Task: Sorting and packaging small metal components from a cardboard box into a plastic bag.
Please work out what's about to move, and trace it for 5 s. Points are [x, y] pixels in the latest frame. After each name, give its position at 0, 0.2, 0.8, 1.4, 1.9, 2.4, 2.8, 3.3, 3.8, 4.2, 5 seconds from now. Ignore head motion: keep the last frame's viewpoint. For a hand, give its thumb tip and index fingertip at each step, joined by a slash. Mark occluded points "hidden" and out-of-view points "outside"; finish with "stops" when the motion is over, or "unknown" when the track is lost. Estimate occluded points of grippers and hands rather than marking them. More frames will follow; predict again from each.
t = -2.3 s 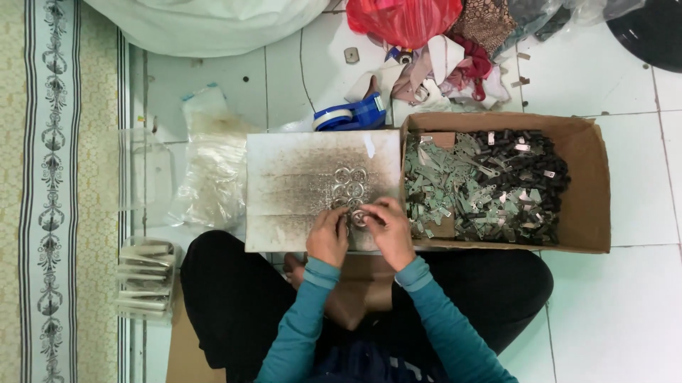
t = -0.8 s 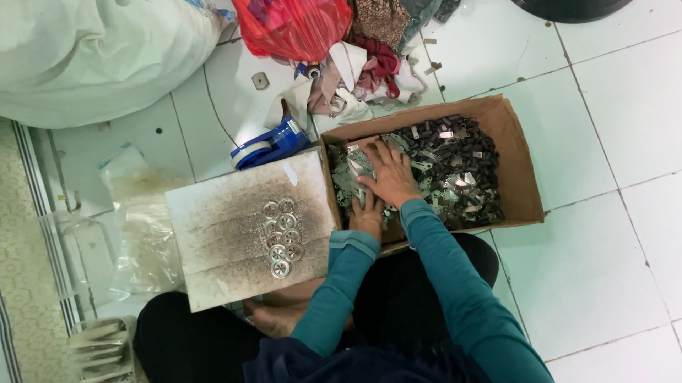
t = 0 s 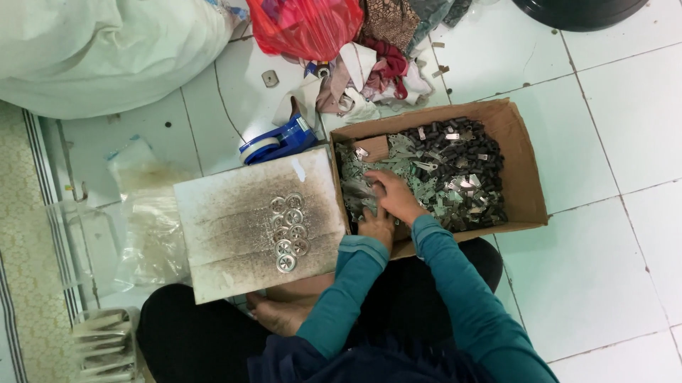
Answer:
silver metal ring: hidden hidden hidden hidden hidden hidden [386, 188] [385, 194] [345, 226] [302, 263] [302, 263]
left hand: [381, 235]/[388, 213] [380, 234]/[390, 211] [372, 207]/[375, 190] [370, 181]/[372, 173] [368, 179]/[370, 169] [368, 183]/[374, 171] [376, 189]/[381, 175] [371, 195]/[376, 184] [333, 235]/[335, 224] [293, 271]/[289, 263] [381, 214]/[378, 192]
right hand: [376, 185]/[365, 173] [416, 168]/[407, 159] [422, 175]/[417, 159] [413, 178]/[399, 173] [402, 193]/[390, 185] [394, 182]/[397, 171] [392, 187]/[392, 181] [397, 193]/[397, 175] [346, 229]/[347, 219] [301, 263]/[292, 257] [385, 196]/[382, 178]

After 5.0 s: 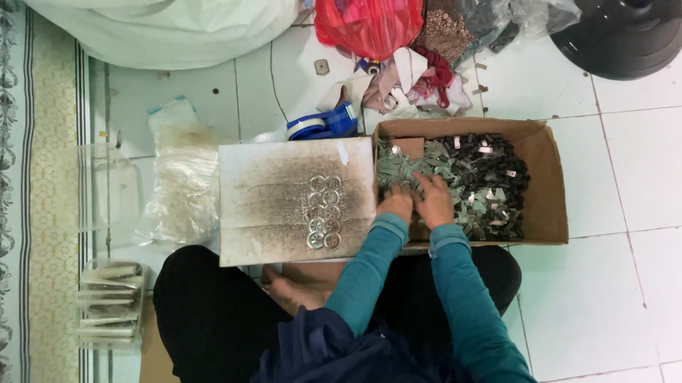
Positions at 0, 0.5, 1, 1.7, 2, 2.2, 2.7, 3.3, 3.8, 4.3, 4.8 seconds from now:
clear plastic bag: hidden hidden hidden hidden hidden hidden [205, 213] [233, 219] [320, 284] [304, 255] [303, 257]
silver metal ring: hidden [416, 187] [333, 171] [324, 176] stops
left hand: [404, 211]/[404, 189] [408, 196]/[415, 181] [312, 186]/[316, 173] [223, 203]/[225, 191] [193, 224]/[180, 212] [185, 225]/[180, 218] [187, 222]/[189, 216] [252, 252]/[251, 235] [297, 341]/[315, 328] [242, 295]/[253, 276] [301, 259]/[288, 230]
right hand: [414, 192]/[414, 174] [418, 183]/[420, 176] [336, 172]/[335, 161] [237, 182]/[232, 174] [203, 210]/[197, 202] [206, 211]/[200, 204] [193, 230]/[186, 226] [254, 258]/[265, 222] [340, 239]/[350, 202] [353, 247]/[362, 210] [303, 272]/[302, 225]

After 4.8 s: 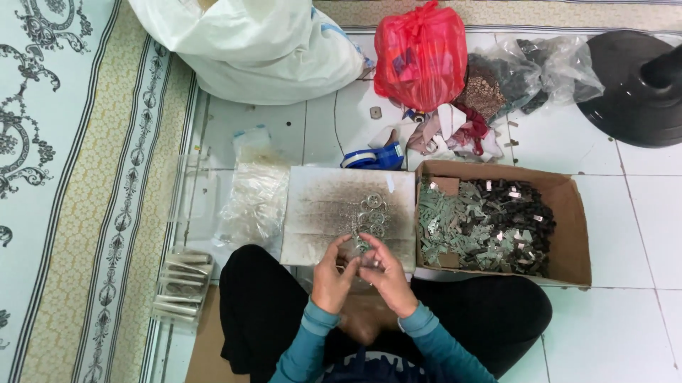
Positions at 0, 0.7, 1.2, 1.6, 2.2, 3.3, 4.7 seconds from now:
clear plastic bag: [359, 259] [345, 227] [352, 234] [349, 218] [337, 220] [346, 221] [346, 210]
silver metal ring: [374, 200] [374, 198] [345, 206] hidden hidden hidden hidden
left hand: [358, 260]/[350, 235] [327, 215]/[326, 194] [340, 210]/[341, 189] [330, 211]/[351, 203] [311, 216]/[322, 192] [324, 218]/[327, 194] [326, 210]/[328, 187]
right hand: [358, 271]/[360, 233] [372, 199]/[379, 193] [350, 208]/[348, 200] [362, 188]/[353, 179] [371, 207]/[370, 195] [386, 211]/[385, 196] [379, 220]/[382, 212]

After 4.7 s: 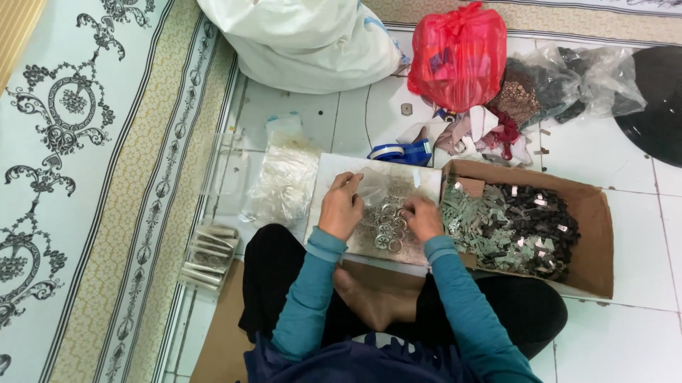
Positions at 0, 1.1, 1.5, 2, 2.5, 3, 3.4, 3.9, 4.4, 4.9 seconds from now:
clear plastic bag: [375, 198] [368, 195] [375, 196] [376, 196] [367, 192] [365, 188] [382, 193] [376, 196] [384, 193] [387, 196]
left hand: [356, 196]/[360, 174] [351, 192]/[352, 168] [357, 196]/[360, 170] [358, 196]/[359, 171] [348, 193]/[348, 169] [352, 187]/[350, 162] [367, 191]/[369, 163] [362, 196]/[361, 170] [367, 195]/[367, 166] [368, 195]/[368, 168]
right hand: [402, 214]/[405, 207] [399, 215]/[387, 209] [397, 218]/[384, 211] [407, 197]/[412, 189] [391, 177]/[389, 169] [391, 220]/[391, 205] [391, 220]/[396, 207] [386, 182]/[388, 168] [382, 252]/[380, 234] [385, 244]/[388, 231]

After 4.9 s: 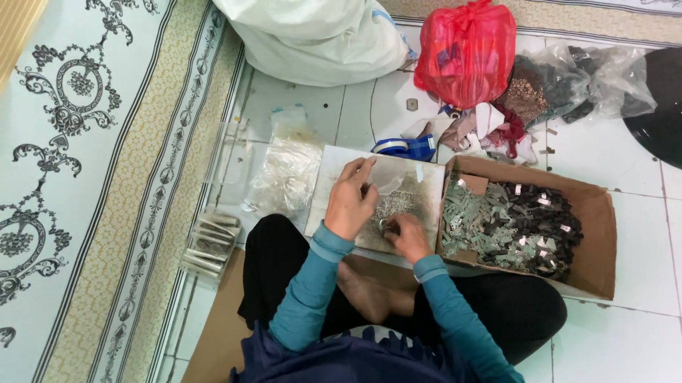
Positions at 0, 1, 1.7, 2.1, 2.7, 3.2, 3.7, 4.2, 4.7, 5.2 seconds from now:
right hand: [385, 237]/[389, 224] [389, 229]/[392, 213] [388, 172]/[391, 164] [398, 229]/[401, 217] [411, 212]/[415, 204] [403, 212]/[407, 196] [401, 232]/[407, 218] [416, 206]/[422, 201] [408, 200]/[410, 190] [406, 222]/[411, 215]

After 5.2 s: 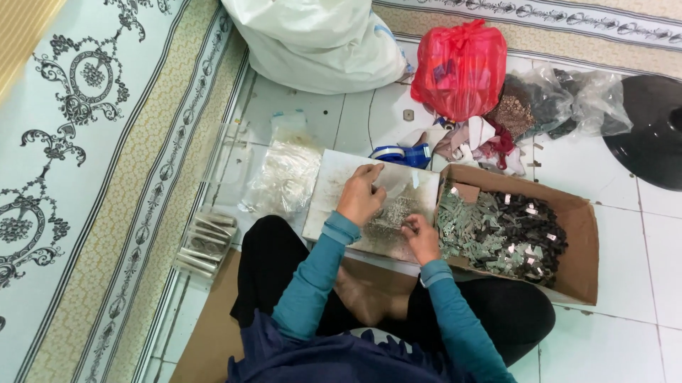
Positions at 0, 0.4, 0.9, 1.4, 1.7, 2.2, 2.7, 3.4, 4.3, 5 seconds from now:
clear plastic bag: [394, 188] [391, 188] [385, 188] [373, 186] [374, 180] [372, 231] [377, 231] [383, 177] [384, 226] [383, 223]
left hand: [380, 186]/[380, 164] [378, 182]/[379, 160] [376, 183]/[376, 161] [342, 181]/[344, 166] [335, 187]/[337, 173] [356, 196]/[359, 184] [367, 214]/[378, 206] [344, 184]/[356, 172] [385, 210]/[390, 199] [386, 219]/[391, 201]
right hand: [402, 226]/[407, 219] [404, 168]/[408, 156] [369, 208]/[381, 190] [381, 189]/[387, 189] [382, 176]/[384, 173] [382, 237]/[373, 225] [381, 243]/[374, 231] [405, 152]/[397, 148] [415, 239]/[402, 230] [390, 217]/[395, 197]

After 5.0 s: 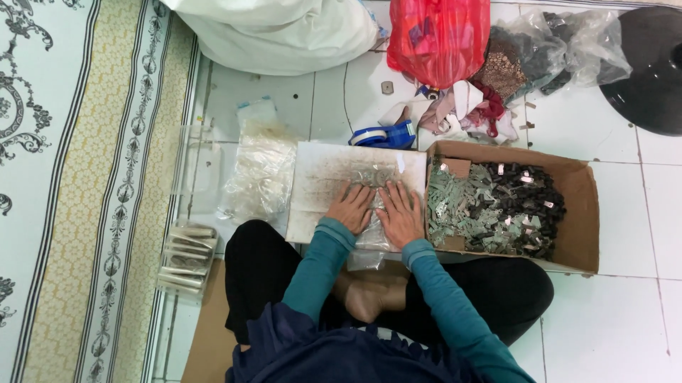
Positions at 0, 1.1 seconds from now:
right hand: [376, 209]/[379, 187] [380, 268]/[365, 251]

